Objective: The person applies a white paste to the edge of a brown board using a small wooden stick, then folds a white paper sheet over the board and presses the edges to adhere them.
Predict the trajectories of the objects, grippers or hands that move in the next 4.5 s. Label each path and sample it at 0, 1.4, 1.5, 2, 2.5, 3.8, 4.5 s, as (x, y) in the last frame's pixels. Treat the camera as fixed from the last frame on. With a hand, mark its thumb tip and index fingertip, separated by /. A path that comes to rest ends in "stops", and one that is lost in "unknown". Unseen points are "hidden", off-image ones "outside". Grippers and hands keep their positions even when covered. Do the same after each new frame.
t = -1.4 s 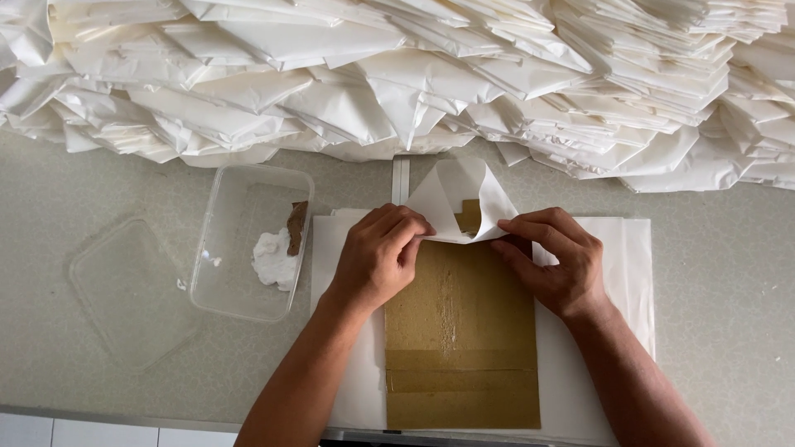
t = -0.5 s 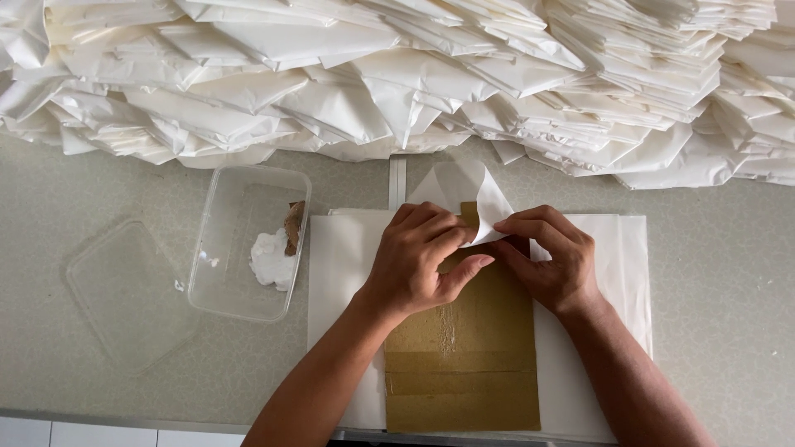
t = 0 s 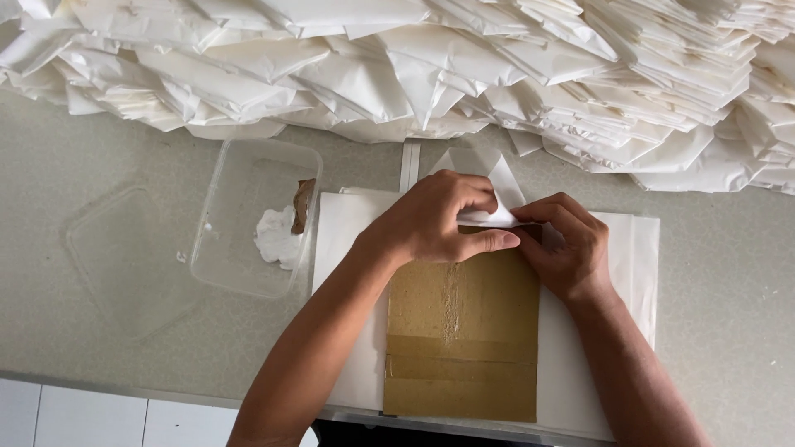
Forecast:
folded white paper sheet: (487, 192) (466, 192) (469, 192) (470, 191) (470, 193) (473, 187) (469, 194)
left hand: (510, 245)/(479, 239) (446, 221)/(435, 206) (440, 220)/(432, 206) (429, 216)/(421, 202) (425, 218)/(423, 213) (432, 206)/(428, 206) (449, 218)/(455, 224)
right hand: (514, 226)/(517, 214) (510, 223)/(516, 207) (509, 224)/(516, 207) (519, 220)/(523, 205) (519, 223)/(519, 213) (525, 212)/(519, 205) (516, 216)/(507, 215)

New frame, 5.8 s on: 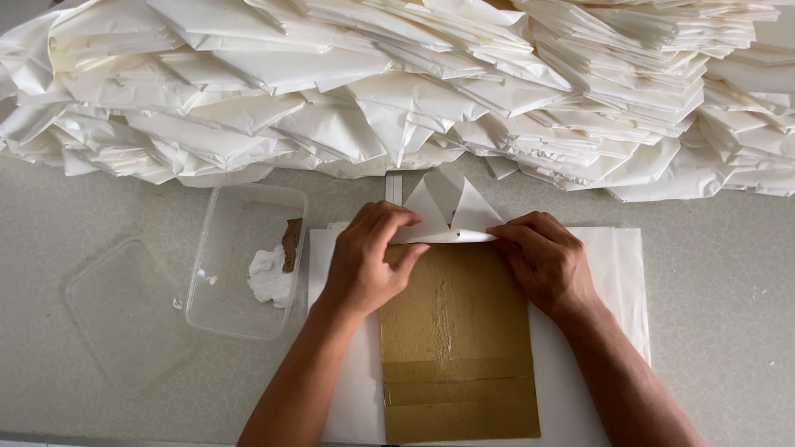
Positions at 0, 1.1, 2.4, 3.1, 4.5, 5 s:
folded white paper sheet: (447, 214) (453, 224) (451, 241) (458, 242) stops
left hand: (423, 244)/(421, 224) (425, 248)/(429, 256) (430, 259)/(433, 266) (426, 283)/(451, 247) (451, 310)/(442, 194) (454, 314)/(445, 198)
right hand: (499, 235)/(490, 233) (499, 244)/(483, 246) (482, 278)/(488, 285) (507, 233)/(540, 260) (497, 239)/(532, 252) (481, 265)/(518, 275)

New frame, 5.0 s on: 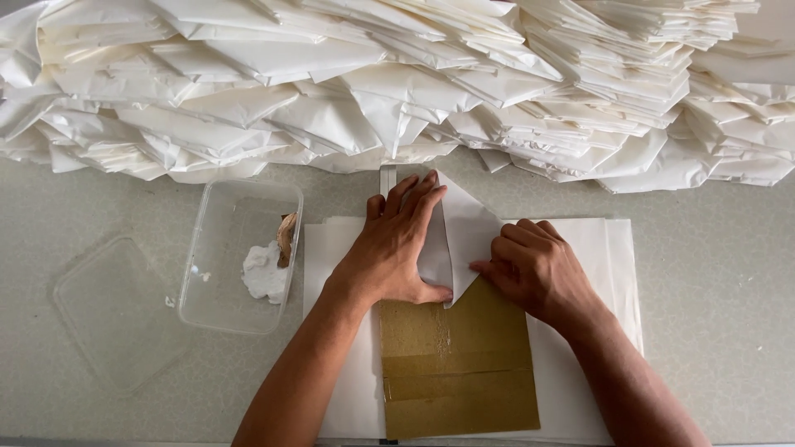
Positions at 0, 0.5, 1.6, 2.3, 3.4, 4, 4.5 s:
folded white paper sheet: (455, 236) (455, 235) (454, 234) (454, 235) (452, 236) (452, 234) (434, 241)
left hand: (451, 306)/(440, 191) (450, 305)/(439, 191) (451, 306)/(439, 193) (447, 307)/(440, 195) (446, 306)/(441, 194) (437, 288)/(442, 192) (437, 294)/(432, 192)
right hand: (476, 258)/(513, 267) (487, 273)/(517, 288) (486, 276)/(520, 303) (488, 263)/(521, 290) (477, 285)/(497, 309) (465, 286)/(496, 304) (446, 227)/(447, 221)

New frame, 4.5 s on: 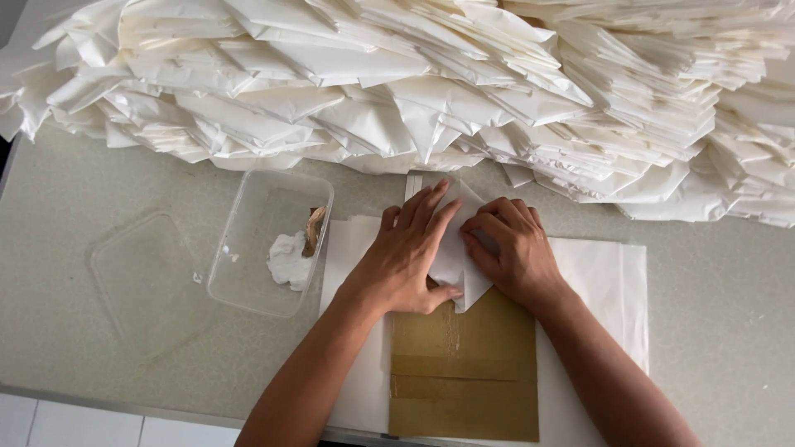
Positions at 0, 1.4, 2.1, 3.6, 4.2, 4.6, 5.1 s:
folded white paper sheet: (455, 246) (456, 250) (452, 246) (473, 240) (471, 238) (476, 240) (468, 243)
left hand: (452, 297)/(457, 199) (432, 277)/(442, 239) (434, 277)/(423, 226) (475, 257)/(463, 193) (476, 259)/(457, 192) stops
right hand: (467, 234)/(469, 229) (469, 237)/(472, 231) (468, 237)/(471, 230) (491, 234)/(492, 206) (491, 233)/(486, 212) (515, 244)/(513, 229) (473, 203)/(467, 186)

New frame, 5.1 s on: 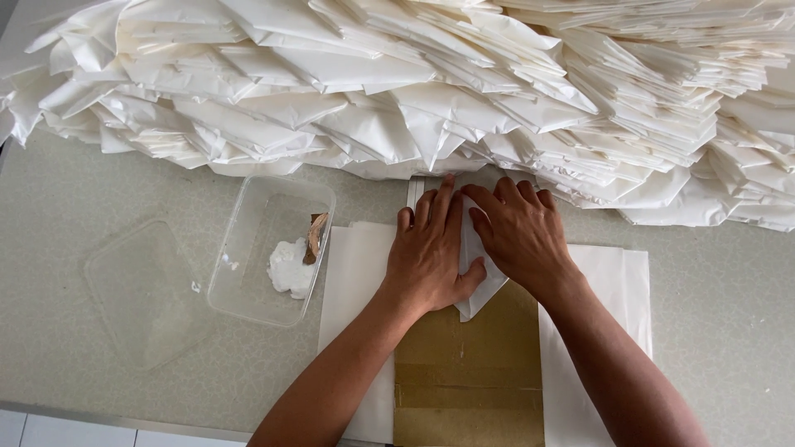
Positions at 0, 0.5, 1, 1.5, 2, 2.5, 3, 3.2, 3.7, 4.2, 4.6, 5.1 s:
folded white paper sheet: (472, 251) (478, 247) (478, 247) (481, 248) (473, 252) (485, 260) (483, 255) (484, 256) (487, 256) (492, 256) stops
left hand: (480, 267)/(459, 198) (480, 267)/(460, 197) (481, 267)/(464, 194) (481, 267)/(463, 199) (481, 268)/(464, 213) (492, 276)/(475, 226) (486, 271)/(466, 222) (489, 270)/(466, 237) (492, 267)/(481, 237) (490, 266)/(479, 236) (489, 267)/(480, 236) (483, 280)/(481, 243)
right hand: (477, 210)/(471, 192) (507, 244)/(508, 227) (513, 258)/(516, 234) (505, 238)/(497, 212) (474, 198)/(458, 178) (478, 195)/(470, 177) (475, 192)/(466, 185) (476, 190)/(470, 189) (480, 190)/(478, 195) (476, 192)/(469, 182) (478, 201)/(476, 195) (481, 204)/(480, 200)

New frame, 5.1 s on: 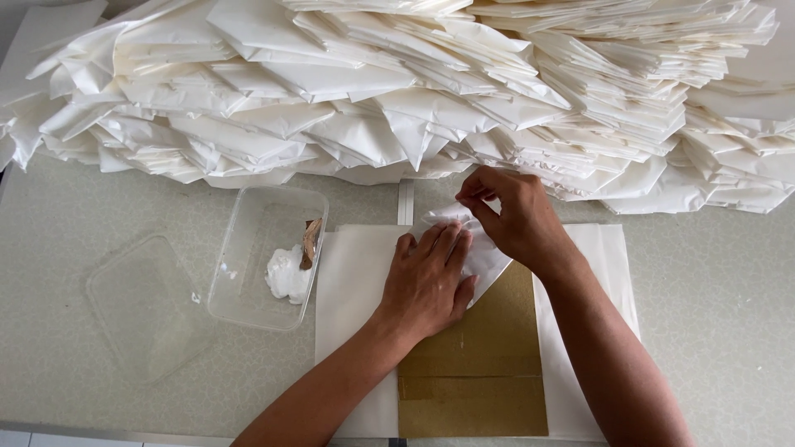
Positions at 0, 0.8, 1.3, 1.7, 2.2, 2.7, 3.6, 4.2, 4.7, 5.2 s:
folded white paper sheet: (481, 255) (462, 264) (459, 254) (462, 256) (463, 258) (466, 264) (465, 258) (458, 262) (464, 258) (456, 248)
brown cardboard board: (470, 337) (470, 337) (470, 337) (470, 337) (470, 337) (470, 337) (470, 337) (470, 337) (470, 337) (451, 330)
left hand: (474, 274)/(469, 238) (469, 271)/(457, 242) (463, 262)/(454, 232) (465, 261)/(454, 230) (465, 262)/(455, 230) (462, 263)/(460, 235) (456, 270)/(452, 237) (419, 271)/(453, 254) (427, 276)/(443, 271) (423, 255)/(437, 257)
right hand: (467, 201)/(465, 197) (471, 239)/(464, 239) (465, 250)/(466, 244) (463, 240)/(468, 229) (465, 238)/(467, 221) (466, 240)/(458, 227) (489, 234)/(477, 222) (472, 261)/(463, 239) (490, 294)/(476, 253) (496, 258)/(477, 243)

